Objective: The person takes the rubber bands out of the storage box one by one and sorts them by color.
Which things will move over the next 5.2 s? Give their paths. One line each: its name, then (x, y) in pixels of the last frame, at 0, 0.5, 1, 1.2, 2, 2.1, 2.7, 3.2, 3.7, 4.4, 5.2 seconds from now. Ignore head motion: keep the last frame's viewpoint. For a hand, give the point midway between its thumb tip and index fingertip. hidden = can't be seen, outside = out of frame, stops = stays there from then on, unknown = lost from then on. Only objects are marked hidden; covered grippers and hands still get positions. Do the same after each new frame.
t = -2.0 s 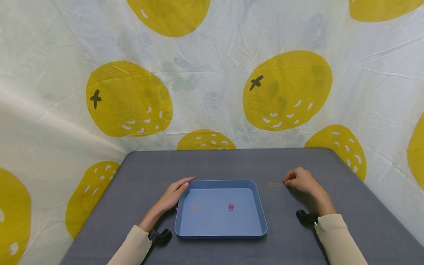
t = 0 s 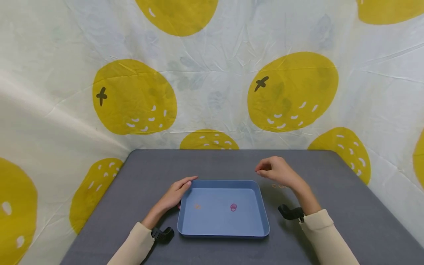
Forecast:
orange rubber band: (198, 207) (198, 207) (198, 207) (198, 207) (197, 205) (197, 206) (197, 205) (197, 203) (200, 198) (214, 187) (257, 179)
right hand: (262, 174) (232, 179) (207, 195) (201, 202) (199, 208) (199, 208) (200, 205) (200, 201) (203, 197) (219, 188) (265, 179)

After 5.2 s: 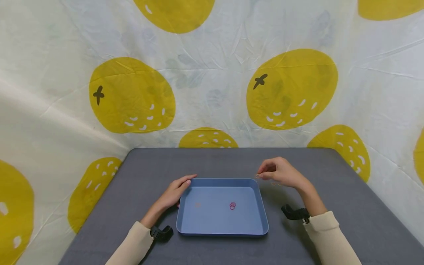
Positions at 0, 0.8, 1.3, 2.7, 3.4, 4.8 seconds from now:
orange rubber band: (256, 177) (287, 178) (295, 181) stops
right hand: (264, 178) (293, 178) (301, 182) (297, 183) (296, 184) (300, 184)

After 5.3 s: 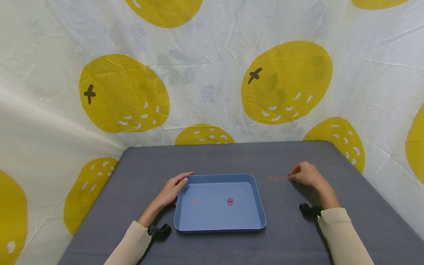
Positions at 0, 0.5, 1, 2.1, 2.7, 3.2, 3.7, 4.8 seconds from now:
right hand: (295, 179) (295, 179) (296, 179) (295, 172) (284, 165) (266, 162) (237, 165) (201, 193)

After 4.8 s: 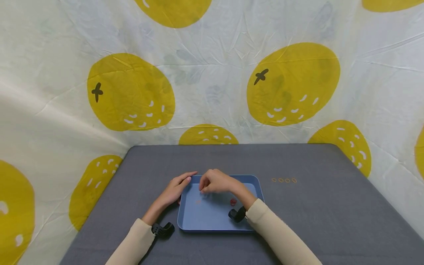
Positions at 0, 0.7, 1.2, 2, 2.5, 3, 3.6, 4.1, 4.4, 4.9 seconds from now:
orange rubber band: (199, 202) (199, 202) (199, 202) (202, 196) (210, 187) (221, 176) (243, 169) (262, 169) (271, 169) (286, 170)
right hand: (205, 193) (201, 202) (202, 203) (206, 197) (214, 188) (226, 178) (250, 171) (268, 170) (279, 170) (293, 170)

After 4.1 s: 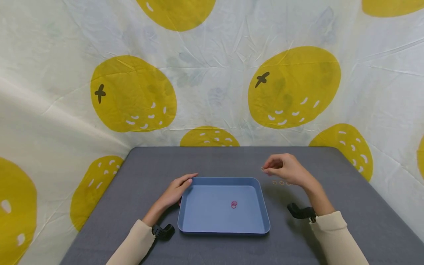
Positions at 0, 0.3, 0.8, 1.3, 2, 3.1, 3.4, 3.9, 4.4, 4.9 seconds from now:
orange rubber band: (263, 171) (272, 171) (288, 173) (299, 178) (303, 183) stops
right hand: (269, 173) (280, 172) (294, 173) (305, 178) (308, 184) (308, 184) (308, 184) (310, 183) (307, 177) (300, 171)

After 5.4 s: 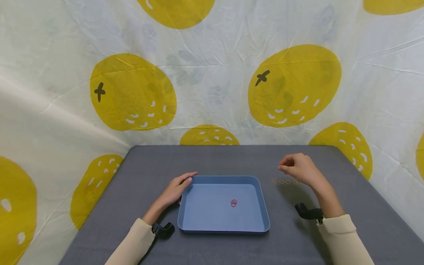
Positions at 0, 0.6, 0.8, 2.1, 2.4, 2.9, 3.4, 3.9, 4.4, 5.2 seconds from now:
red rubber band: (233, 205) (233, 205) (233, 205) (234, 205) (233, 205) (232, 200) (231, 199) (231, 195) (233, 188) (252, 181)
right hand: (283, 170) (246, 173) (237, 179) (237, 203) (237, 206) (237, 199) (236, 198) (236, 194) (238, 189) (258, 181)

